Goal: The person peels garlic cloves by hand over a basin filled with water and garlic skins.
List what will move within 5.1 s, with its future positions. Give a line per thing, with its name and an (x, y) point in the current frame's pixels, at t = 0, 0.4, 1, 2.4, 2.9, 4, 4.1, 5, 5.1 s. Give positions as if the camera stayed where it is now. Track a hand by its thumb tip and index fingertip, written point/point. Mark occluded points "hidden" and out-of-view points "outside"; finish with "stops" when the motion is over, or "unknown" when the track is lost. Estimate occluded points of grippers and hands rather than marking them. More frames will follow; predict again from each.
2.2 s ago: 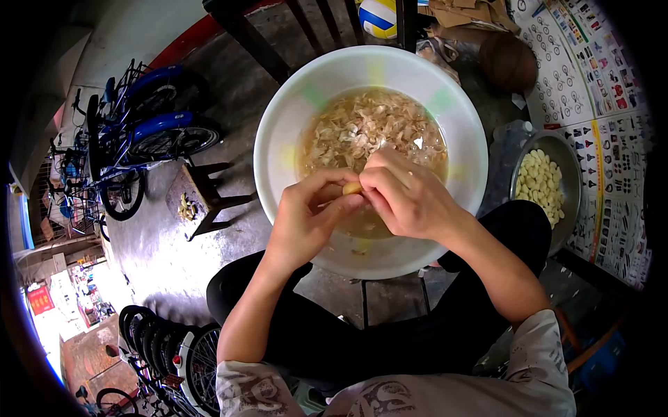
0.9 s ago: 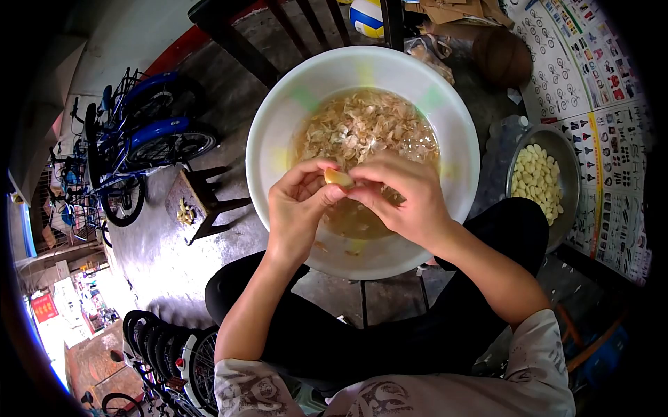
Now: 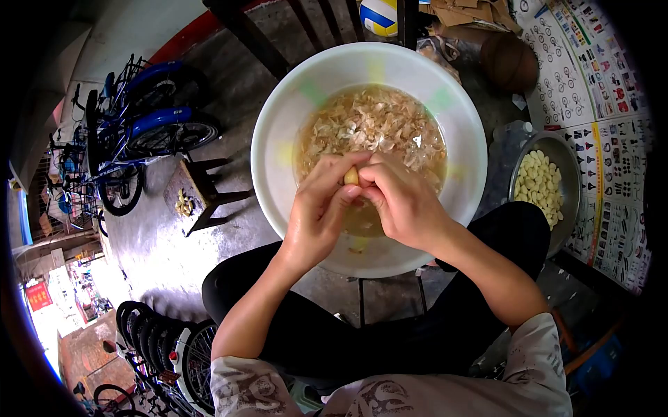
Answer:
plump yellowish garlic clove: (352, 176) (352, 177) (348, 187) hidden hidden (424, 202) (538, 184) hidden hidden
left hand: (356, 185)/(363, 157) (352, 188)/(361, 157) (350, 192)/(355, 158) (334, 179)/(337, 170) (341, 199)/(338, 195) (340, 146)/(345, 128) (347, 151)/(353, 135) (182, 200)/(174, 198) (183, 199)/(177, 198)
right hand: (363, 189)/(367, 184) (366, 186)/(369, 185) (365, 192)/(365, 185) (350, 177)/(350, 179) (371, 210)/(369, 208) (420, 216)/(410, 209) (536, 194)/(528, 179) (557, 182)/(561, 161) (552, 179)/(556, 160)

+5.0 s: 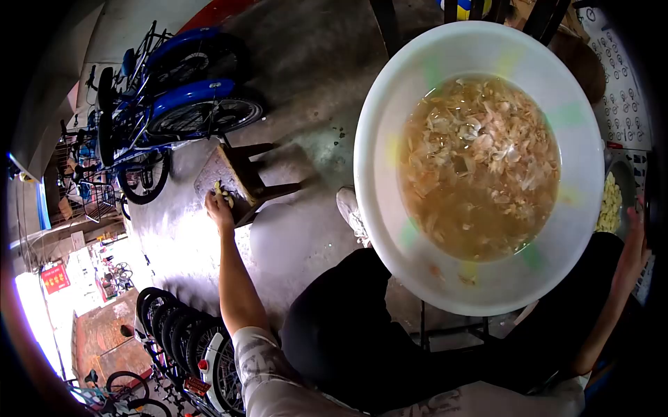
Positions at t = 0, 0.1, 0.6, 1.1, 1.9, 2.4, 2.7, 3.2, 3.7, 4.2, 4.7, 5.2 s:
handful of unpeeled garlic cloves: (220, 195) (218, 194) hidden hidden (478, 224) (465, 221) (464, 220) (462, 217) hidden hidden hidden hidden
small slender garlic clove: hidden hidden hidden hidden hidden hidden hidden (545, 229) (540, 225) (535, 244) (530, 262) (531, 237)
left hand: (218, 193)/(207, 190) (219, 192)/(211, 190) (202, 197)/(200, 197) (190, 190)/(191, 183) (485, 201)/(514, 207) (457, 200)/(499, 201) (456, 192)/(497, 198) (468, 195)/(483, 202) (533, 229)/(536, 212) (517, 231)/(518, 224) (524, 274)/(524, 262) (511, 244)/(513, 233)
right hand: (638, 223)/(642, 201) (636, 219)/(639, 199) (628, 209)/(627, 192) (610, 214)/(604, 214) (498, 274)/(529, 243) (497, 264)/(507, 241) (502, 260)/(513, 244) (540, 236)/(539, 221) (547, 228)/(548, 222) (535, 224)/(537, 216) (540, 216)/(537, 213) (536, 249)/(528, 229)

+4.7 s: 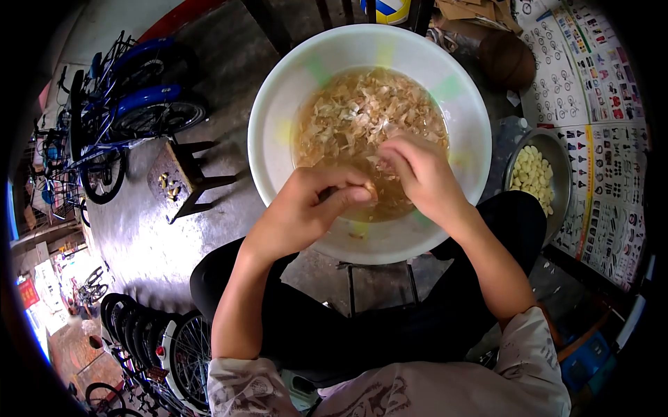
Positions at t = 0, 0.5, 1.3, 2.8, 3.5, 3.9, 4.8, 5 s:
small slender garlic clove: (371, 191) (373, 173) (371, 173) (369, 162) (380, 179) (382, 173) (378, 171) (379, 179)
left hand: (363, 198)/(368, 193) (358, 181)/(358, 172) (356, 176)/(359, 166) (362, 160)/(375, 160) (377, 187)/(377, 177) (368, 173)/(372, 166) (375, 182)/(371, 167) (379, 187)/(376, 164)
right hand: (385, 158)/(384, 157) (375, 180)/(365, 165) (388, 174)/(378, 170) (394, 180)/(394, 160) (394, 178)/(396, 173) (390, 178)/(399, 172) (393, 172)/(399, 168) (386, 180)/(395, 174)

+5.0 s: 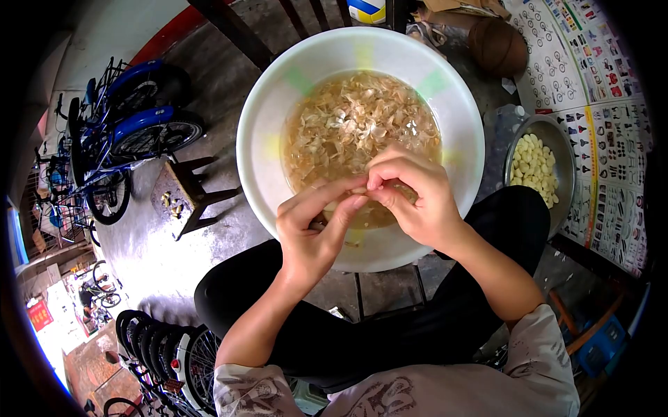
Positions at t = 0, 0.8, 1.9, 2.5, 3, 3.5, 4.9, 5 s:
handful of unpeeled garlic cloves: hidden (325, 198) (323, 192) (329, 198) (334, 203) (342, 204) (337, 197) (330, 193)
small slender garlic clove: (359, 190) (357, 184) (355, 194) (365, 192) (364, 186) (372, 186) (364, 185) (365, 188)
left hand: (360, 198)/(355, 175) (356, 189)/(353, 178) (346, 182)/(352, 187) (364, 202)/(357, 192) (361, 194)/(355, 190) (367, 189)/(366, 180) (360, 187)/(358, 180) (357, 184)/(353, 180)
right hand: (367, 191)/(374, 184) (363, 195)/(356, 194) (364, 199)/(363, 179) (371, 184)/(375, 160) (373, 181)/(378, 155) (374, 192)/(378, 164) (378, 191)/(384, 161) (376, 191)/(381, 159)

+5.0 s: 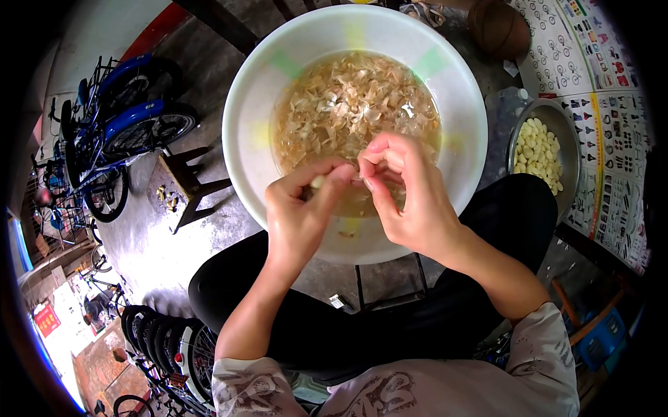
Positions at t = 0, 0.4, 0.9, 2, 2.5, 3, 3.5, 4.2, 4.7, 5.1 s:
handful of unpeeled garlic cloves: (317, 182) (316, 184) (314, 185) hidden hidden (326, 194) (322, 194) (316, 194) (314, 194) hidden
small slender garlic clove: (355, 177) (340, 169) (349, 182) (344, 177) (340, 180) (348, 171) (341, 163) (352, 182) (350, 178) (328, 157)
left hand: (346, 173)/(343, 168) (318, 156)/(338, 160) (334, 167)/(347, 166) (330, 167)/(345, 177) (328, 170)/(345, 175) (349, 183)/(349, 175) (337, 172)/(359, 171) (345, 191)/(355, 185) (344, 189)/(351, 184) (320, 165)/(339, 161)
right hand: (367, 180)/(371, 145) (361, 187)/(366, 149) (339, 205)/(356, 147) (360, 176)/(362, 153) (353, 177)/(343, 158) (356, 172)/(359, 139) (373, 164)/(366, 142) (362, 181)/(359, 175) (360, 183)/(360, 172) (365, 179)/(365, 175)

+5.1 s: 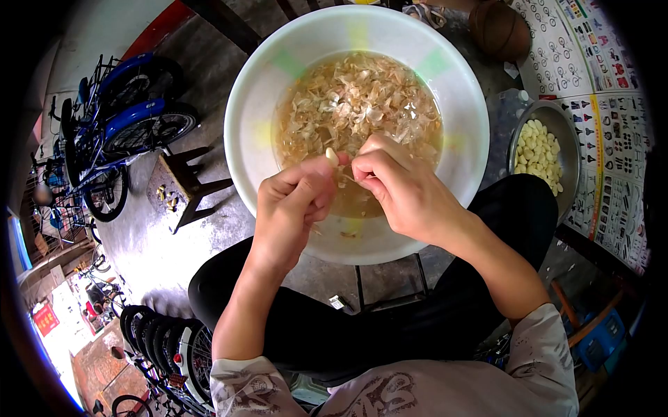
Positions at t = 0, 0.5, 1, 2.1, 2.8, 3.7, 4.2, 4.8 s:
handful of unpeeled garlic cloves: hidden hidden hidden hidden (294, 172) (307, 192) hidden hidden
small slender garlic clove: (332, 156) (312, 137) (303, 138) (292, 134) (329, 149) hidden hidden hidden
long pale garlic clove: hidden hidden hidden hidden hidden (321, 170) (341, 168) (354, 167)
left hand: (323, 165)/(343, 161) (305, 142)/(325, 139) (294, 145)/(319, 141) (286, 141)/(306, 139) (318, 162)/(322, 158) (312, 153)/(345, 156) (346, 176)/(328, 149) (350, 178)/(347, 161)
right hand: (368, 179)/(368, 175) (367, 186)/(367, 185) (378, 170)/(377, 169) (358, 188)/(368, 186) (363, 134)/(350, 123) (570, 151)/(579, 135) (365, 178)/(352, 154) (376, 158)/(370, 131)

